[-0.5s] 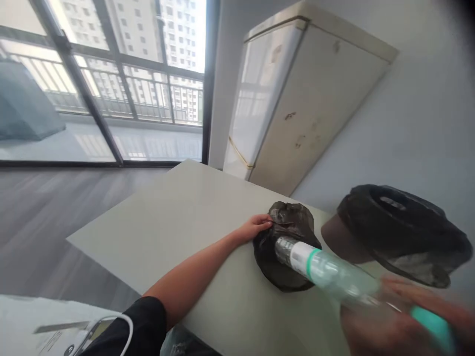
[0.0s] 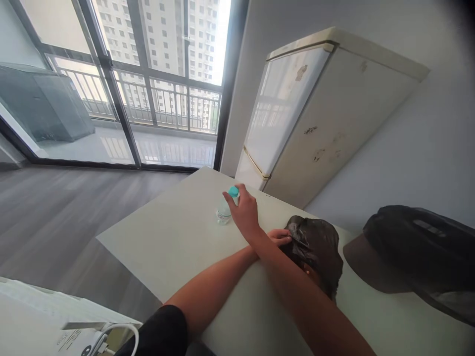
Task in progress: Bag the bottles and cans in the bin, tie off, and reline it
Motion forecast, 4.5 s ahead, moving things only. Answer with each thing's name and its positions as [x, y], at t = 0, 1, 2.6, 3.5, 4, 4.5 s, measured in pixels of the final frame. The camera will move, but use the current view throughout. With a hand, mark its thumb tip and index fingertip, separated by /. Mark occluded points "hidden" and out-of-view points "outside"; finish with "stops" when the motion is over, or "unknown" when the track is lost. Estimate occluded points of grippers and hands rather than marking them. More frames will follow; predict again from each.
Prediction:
black plastic bag: [315, 252] [311, 253] [314, 264] [308, 265] [313, 254] [304, 259]
clear bottle with teal cap: [226, 206] [214, 192] stops
clear bottle with teal cap: hidden hidden [243, 222] [184, 212] stops
left hand: [296, 240]/[290, 243] [290, 229]/[286, 232] [296, 242]/[293, 245] [293, 235]/[287, 242] [290, 226]/[285, 232] [292, 228]/[292, 233]
right hand: [226, 191]/[232, 192] [247, 230]/[249, 242] [243, 209]/[244, 207] [173, 239]/[185, 213] [294, 245]/[290, 252] [319, 271]/[302, 249]

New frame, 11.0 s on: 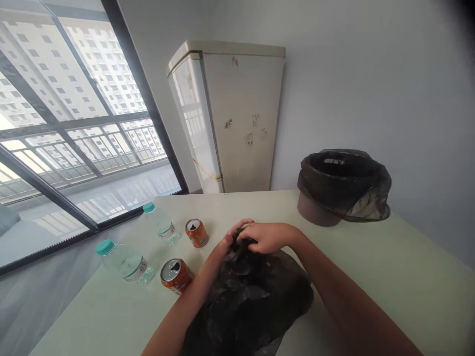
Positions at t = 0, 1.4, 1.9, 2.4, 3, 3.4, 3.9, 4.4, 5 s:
black plastic bag: [249, 302] [236, 273] [241, 237] [243, 237] [260, 242] [251, 241] [245, 241] [262, 242] [364, 284]
left hand: [232, 236]/[252, 225] [239, 232]/[237, 243] [244, 226]/[248, 236] [245, 239]/[249, 236] [260, 253]/[257, 253] [245, 224]/[254, 245] [252, 233]/[253, 234] [245, 223]/[257, 233] [251, 231]/[258, 238]
right hand: [255, 248]/[244, 251] [231, 228]/[229, 232] [242, 217]/[245, 220] [251, 223]/[245, 213] [266, 224]/[265, 231] [253, 246]/[246, 231] [249, 237]/[245, 222] [262, 242]/[263, 241] [349, 279]/[346, 257]

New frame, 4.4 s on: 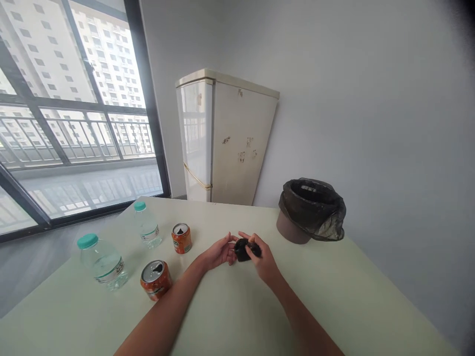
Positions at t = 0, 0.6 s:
black plastic bag: [246, 249] [324, 294]
right hand: [246, 249]/[246, 249] [313, 289]/[311, 270]

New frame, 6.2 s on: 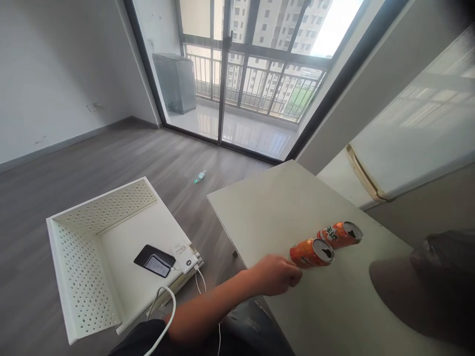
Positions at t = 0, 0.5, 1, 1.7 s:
orange soda can: [312, 254] [312, 254] [309, 250] outside
left hand: [284, 280]/[288, 284] [273, 257]/[277, 263] [322, 270]/[310, 236] outside/[474, 282]

